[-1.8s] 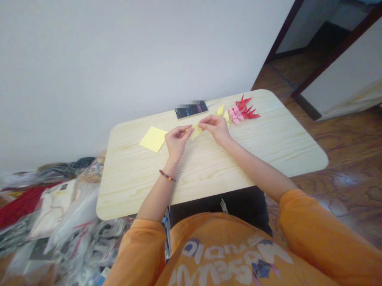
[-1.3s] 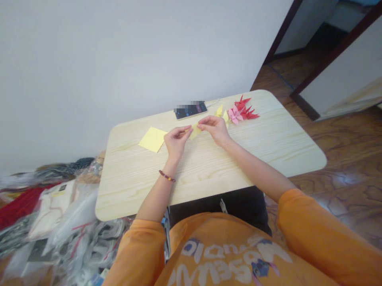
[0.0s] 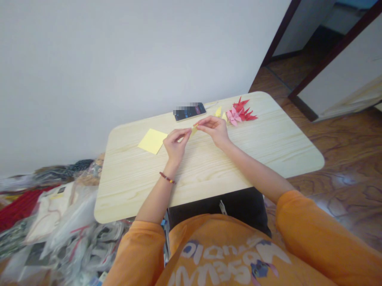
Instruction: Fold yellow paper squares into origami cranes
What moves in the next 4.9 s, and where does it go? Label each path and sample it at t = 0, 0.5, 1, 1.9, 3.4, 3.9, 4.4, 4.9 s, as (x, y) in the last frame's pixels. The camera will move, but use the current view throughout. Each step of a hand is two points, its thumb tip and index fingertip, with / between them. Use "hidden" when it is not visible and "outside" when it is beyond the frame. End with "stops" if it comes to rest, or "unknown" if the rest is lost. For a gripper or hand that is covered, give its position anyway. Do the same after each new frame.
left hand: (190, 132)/(190, 131) (190, 132)/(190, 131) (191, 132)/(190, 130) (192, 131)/(188, 129) (190, 130)/(184, 128) (189, 130)/(182, 127) (193, 135)/(188, 129) (189, 135)/(187, 127)
right hand: (196, 127)/(200, 125) (196, 128)/(200, 126) (196, 127)/(200, 125) (195, 126)/(200, 124) (192, 134)/(196, 128) (194, 131)/(199, 125) (195, 132)/(202, 124) (197, 128)/(205, 123)

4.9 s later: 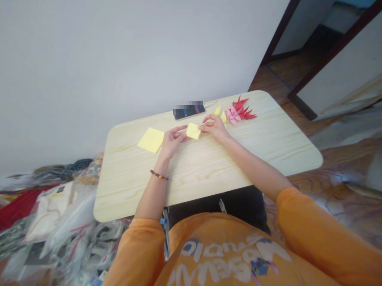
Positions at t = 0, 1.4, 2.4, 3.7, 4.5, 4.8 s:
right hand: (197, 127)/(205, 122) (196, 125)/(199, 124) (197, 123)/(200, 123) (195, 129)/(198, 126) (197, 130)/(196, 131) (197, 129)/(196, 129)

